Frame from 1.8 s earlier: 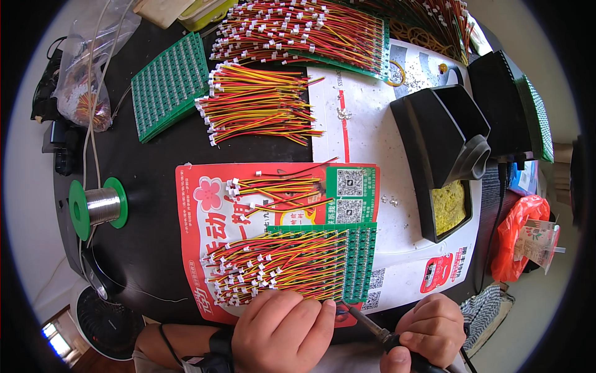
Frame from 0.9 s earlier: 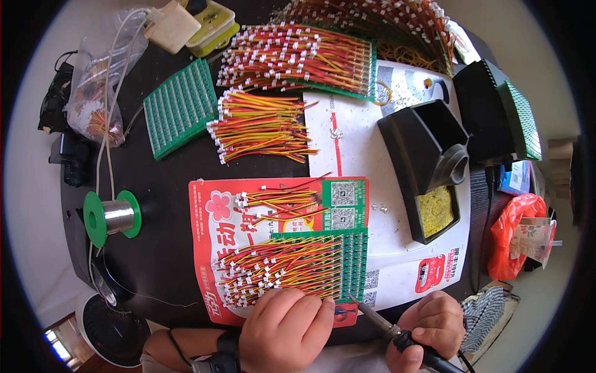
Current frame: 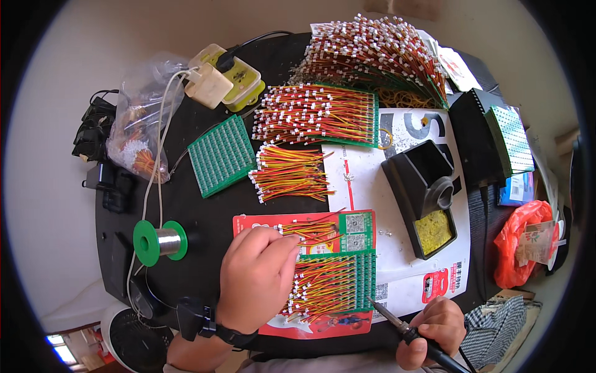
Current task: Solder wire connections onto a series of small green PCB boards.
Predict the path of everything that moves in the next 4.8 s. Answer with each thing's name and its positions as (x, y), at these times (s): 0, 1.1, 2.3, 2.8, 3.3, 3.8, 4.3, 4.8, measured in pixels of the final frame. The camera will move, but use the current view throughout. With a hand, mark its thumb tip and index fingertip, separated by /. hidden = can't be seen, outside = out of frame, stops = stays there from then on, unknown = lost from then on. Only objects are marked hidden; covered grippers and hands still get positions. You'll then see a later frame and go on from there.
black soldering iron: (411, 335) (443, 334) (469, 293) (430, 311) (425, 312) (420, 313) stops
green PCB panel partly filled with wires: (331, 283) (331, 283) (333, 291) (333, 290) (352, 287) stops
red and yellow wire with white plug: (307, 245) (305, 263) (331, 271) (323, 280) (335, 273) (346, 279) stops
left hand: (291, 253)/(293, 243) (288, 286)/(290, 277) (317, 279)/(317, 270) (316, 287)/(317, 272) (313, 284)/(321, 275) (329, 290)/(341, 280) (328, 289)/(340, 278) (335, 291)/(344, 282)
right hand: (413, 338)/(423, 328) (447, 338)/(457, 321) (476, 323)/(478, 280) (435, 317)/(439, 297) (425, 320)/(433, 303) (414, 321)/(428, 305) (413, 319)/(429, 305) (415, 318)/(433, 300)

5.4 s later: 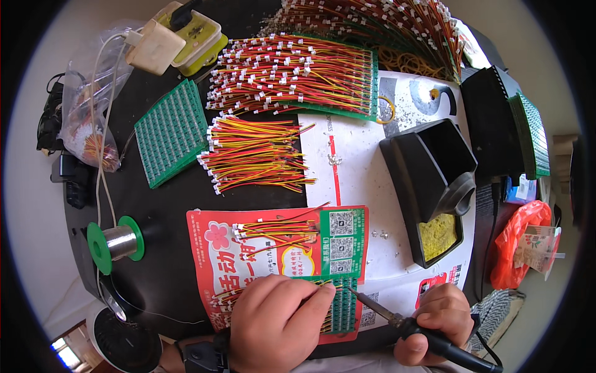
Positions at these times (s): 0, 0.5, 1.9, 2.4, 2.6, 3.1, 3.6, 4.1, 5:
black soldering iron: (410, 328) (402, 322) (397, 322) (400, 322) stops
left hand: (312, 299)/(327, 289) (318, 300)/(324, 289) (328, 295)/(334, 291) (322, 294)/(328, 289) (329, 296)/(335, 294) (325, 296)/(333, 294) (323, 297)/(333, 291) unknown
right hand: (399, 339)/(425, 319) (389, 339)/(414, 314) (387, 339)/(414, 313) (388, 340)/(417, 311) (394, 341)/(422, 314) (389, 337)/(414, 313) stops

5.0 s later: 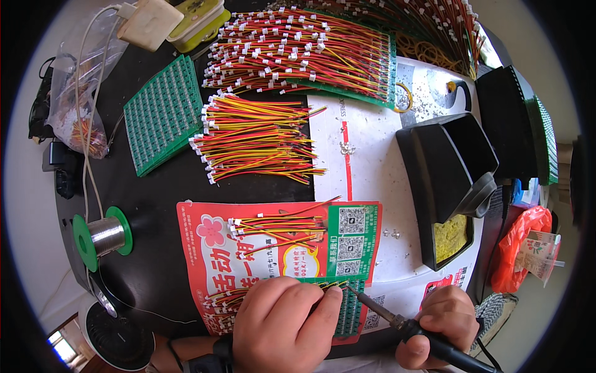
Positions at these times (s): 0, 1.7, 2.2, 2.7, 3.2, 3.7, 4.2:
black soldering iron: (411, 330) (417, 334) (419, 337) (408, 329) (412, 332) (427, 333) (427, 333)
red and yellow wire with white plug: hidden hidden (272, 246) (272, 246) (272, 246) (278, 244) (276, 266)
left hand: (330, 297)/(337, 296) (327, 297)/(338, 293) (332, 303)/(344, 296) (330, 301)/(341, 293) (327, 297)/(335, 290) (245, 276)/(240, 263) (246, 275)/(246, 275)
right hand: (401, 345)/(426, 322) (409, 351)/(434, 325) (413, 352)/(436, 325) (397, 341)/(424, 322) (404, 349)/(430, 319) (428, 345)/(447, 325) (419, 344)/(444, 320)

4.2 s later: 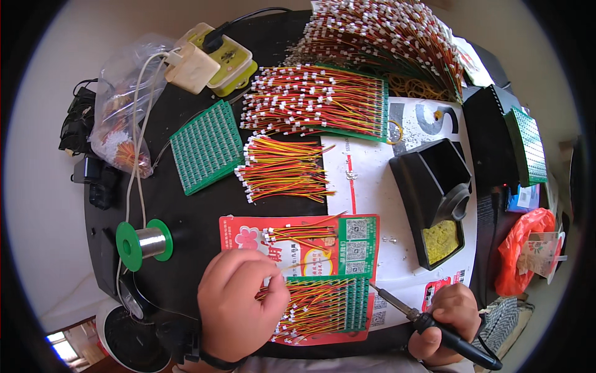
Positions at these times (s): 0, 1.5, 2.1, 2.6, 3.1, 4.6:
black soldering iron: (425, 324) (409, 323) (406, 321) stops
red and yellow wire with white plug: (296, 266) (336, 301) (332, 287) (333, 286) (333, 284) (335, 289)
left hand: (272, 276)/(273, 274) (344, 311)/(351, 305) (339, 299)/(340, 299) (334, 298)/(339, 294) (346, 300)/(351, 297) (341, 299)/(345, 296)
right hand: (416, 332)/(440, 313) (405, 334)/(422, 315) (403, 331)/(420, 314) (398, 330)/(417, 312) (397, 331)/(417, 313) (397, 331)/(416, 317)

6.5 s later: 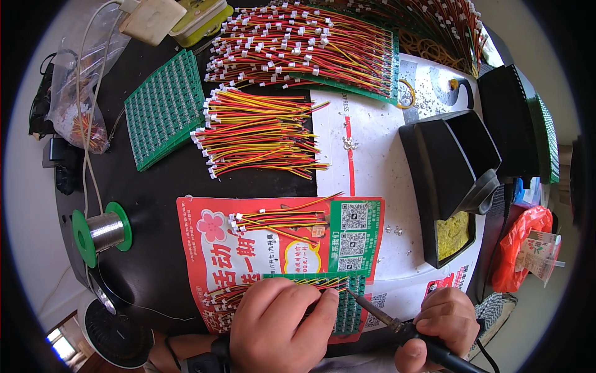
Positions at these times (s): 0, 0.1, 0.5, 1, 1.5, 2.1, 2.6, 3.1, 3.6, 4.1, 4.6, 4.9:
black soldering iron: (408, 334) (410, 334) (418, 335) (422, 335) (491, 260) (476, 298) (490, 260) (480, 248) (483, 281) (479, 283) (486, 298) (496, 315)
red and yellow wire with white plug: hidden hidden hidden hidden hidden hidden hidden hidden (290, 225) (287, 232) (292, 261) (315, 311)

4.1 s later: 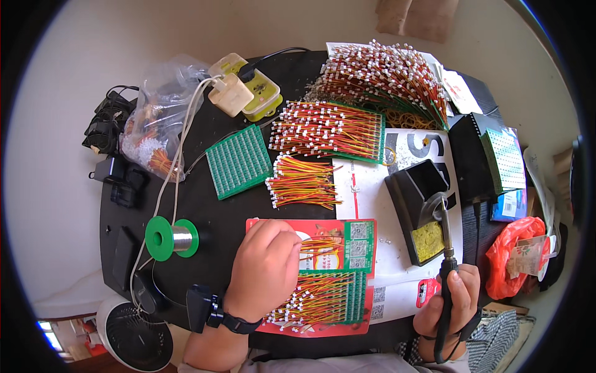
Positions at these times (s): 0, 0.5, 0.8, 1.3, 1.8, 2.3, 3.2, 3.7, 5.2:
black soldering iron: (449, 268) (457, 277) (475, 294) (443, 323) (401, 320) (399, 319) (392, 314) (393, 318) (389, 313)
red and yellow wire with white plug: (317, 242) (321, 254) (334, 289) (339, 295) (338, 296) (340, 289) stops
left hand: (294, 246)/(295, 244) (306, 272)/(310, 253) (336, 299)/(343, 289) (339, 299)/(336, 293) (337, 306)/(345, 296) (340, 301)/(345, 292) (351, 300)/(353, 287) (340, 298)/(346, 285) (340, 299)/(345, 286)
right hand: (430, 298)/(451, 272) (435, 292)/(464, 274) (482, 307)/(482, 280) (451, 324)/(454, 307) (398, 328)/(411, 310) (391, 330)/(410, 312) (386, 323)/(403, 306) (377, 329)/(398, 313) (385, 322)/(403, 305)

